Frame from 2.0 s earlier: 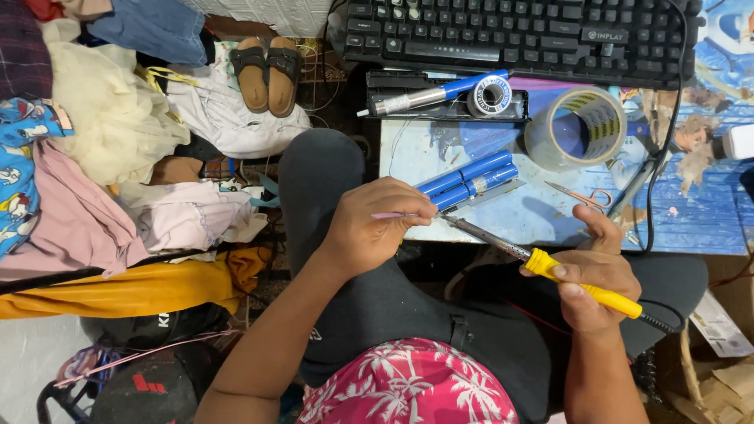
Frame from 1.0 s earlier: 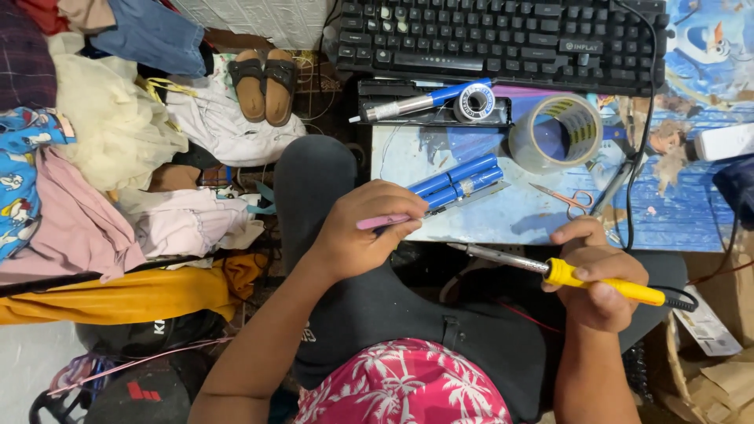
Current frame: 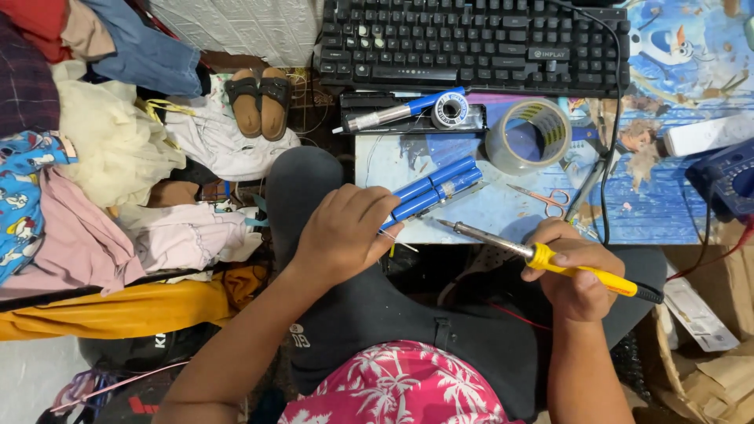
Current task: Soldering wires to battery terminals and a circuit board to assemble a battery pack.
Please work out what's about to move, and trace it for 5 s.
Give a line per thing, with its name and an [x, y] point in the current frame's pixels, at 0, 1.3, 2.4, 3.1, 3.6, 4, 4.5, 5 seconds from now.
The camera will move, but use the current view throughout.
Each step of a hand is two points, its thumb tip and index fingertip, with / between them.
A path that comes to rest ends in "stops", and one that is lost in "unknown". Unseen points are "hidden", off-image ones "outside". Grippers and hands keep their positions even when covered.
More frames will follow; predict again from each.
yellow-handled soldering iron: [540, 257] [506, 191] [454, 160] [456, 160] [500, 190] [522, 244] [508, 241] [507, 241]
pink tweezers: [395, 240] [396, 185] [368, 180] [399, 204] [397, 204] [393, 206] stops
blue battery pack with circuit board: [419, 197] [420, 181] [409, 188] [418, 187] [430, 182] stops
left hand: [401, 225]/[395, 202] [396, 194]/[404, 183] [388, 190]/[367, 170] [409, 197]/[392, 208] [404, 195]/[393, 212] [400, 196]/[391, 212] stops
right hand: [580, 274]/[553, 264] [470, 229]/[487, 219] [440, 186]/[442, 176] [440, 189]/[442, 177] [519, 249]/[498, 217] [556, 267]/[540, 244] [538, 263]/[523, 243] [535, 263]/[523, 243]

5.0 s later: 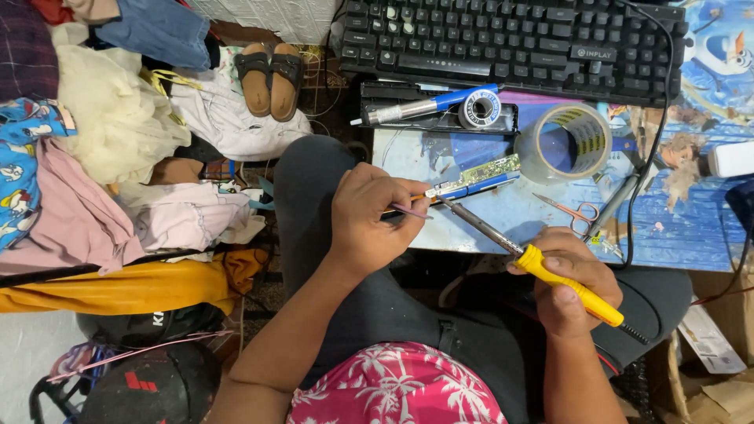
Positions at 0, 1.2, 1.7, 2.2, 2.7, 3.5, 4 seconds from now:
yellow-handled soldering iron: [530, 259] [529, 260] [530, 261] [531, 262] [530, 262] [556, 189] [522, 178]
pink tweezers: [406, 211] [413, 208] [419, 205] stops
left hand: [420, 198]/[401, 216] [413, 201]/[425, 205] [416, 197]/[431, 200] [415, 196]/[434, 198] [419, 198]/[438, 194] stops
right hand: [559, 285]/[547, 262] [559, 287]/[545, 263] [558, 296]/[543, 268] [559, 297]/[543, 268] [558, 296]/[543, 268] [522, 235]/[532, 219] [496, 204]/[505, 202]

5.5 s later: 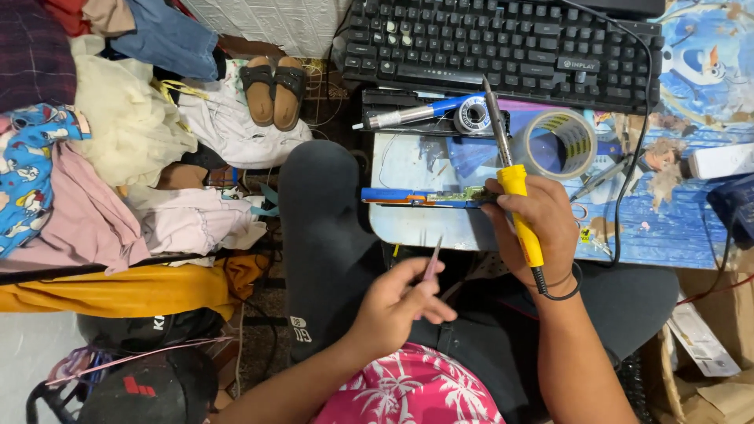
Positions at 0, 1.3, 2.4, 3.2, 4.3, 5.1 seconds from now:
yellow-handled soldering iron: [512, 179] [508, 181] [508, 180] [507, 182] [508, 195] [517, 270]
pink tweezers: [431, 266] [429, 250] [426, 243] stops
left hand: [433, 283]/[442, 268] [432, 256]/[439, 241] [430, 248]/[437, 234] stops
right hand: [490, 203]/[502, 203] [487, 204]/[493, 202] [486, 203]/[492, 202] [486, 205]/[492, 203] [507, 233]/[512, 198] [542, 299]/[528, 281]

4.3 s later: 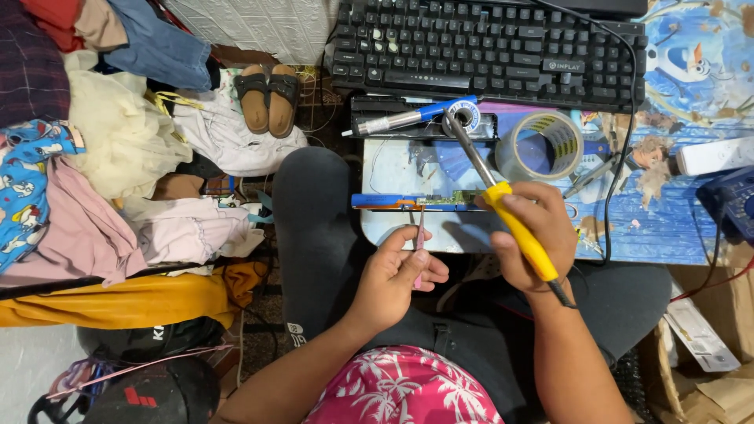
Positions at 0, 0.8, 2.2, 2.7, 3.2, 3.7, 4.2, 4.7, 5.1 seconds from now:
yellow-handled soldering iron: [498, 197] [510, 272] stops
right hand: [499, 234]/[503, 199] [534, 300]/[521, 282] [530, 296]/[520, 280] [532, 297]/[519, 272] [533, 295]/[522, 271] [534, 295]/[522, 271] [532, 298]/[519, 275] [533, 296]/[521, 272] [538, 298]/[524, 271]

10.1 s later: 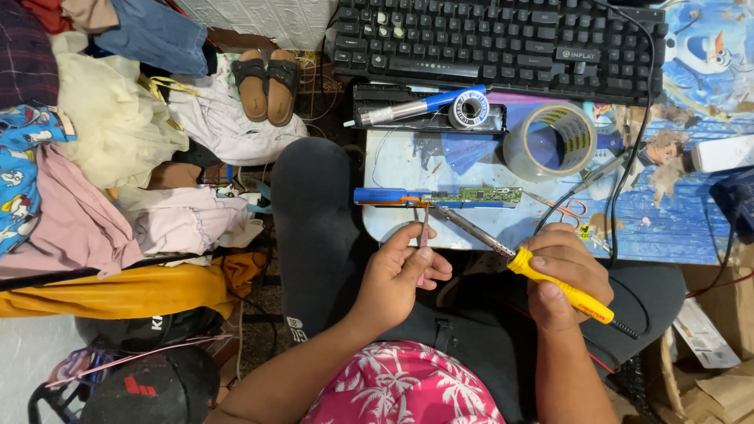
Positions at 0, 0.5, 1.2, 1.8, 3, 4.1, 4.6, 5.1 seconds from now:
yellow-handled soldering iron: [521, 260] [529, 264] [509, 185] [510, 186] [513, 185] [514, 201] [531, 210] [528, 213]
pink tweezers: [423, 243] [424, 242] [429, 238] [395, 256] [353, 250] [396, 168] stops
blue battery pack with circuit board: [437, 197] [437, 197] [441, 194] [440, 195] [439, 196] [439, 206] [446, 212] [446, 217]
left hand: [426, 249]/[435, 237] [427, 249]/[436, 236] [432, 250]/[440, 232] [395, 273]/[404, 250] [342, 259]/[353, 243] [416, 213]/[422, 202] [414, 223]/[422, 200] [413, 222]/[418, 211]
right hand: [544, 294]/[531, 265] [557, 294]/[539, 269] [484, 201]/[483, 211] [483, 205]/[494, 210] [489, 202]/[485, 207] [486, 219]/[493, 228] [493, 236]/[511, 237] [491, 242]/[516, 239]

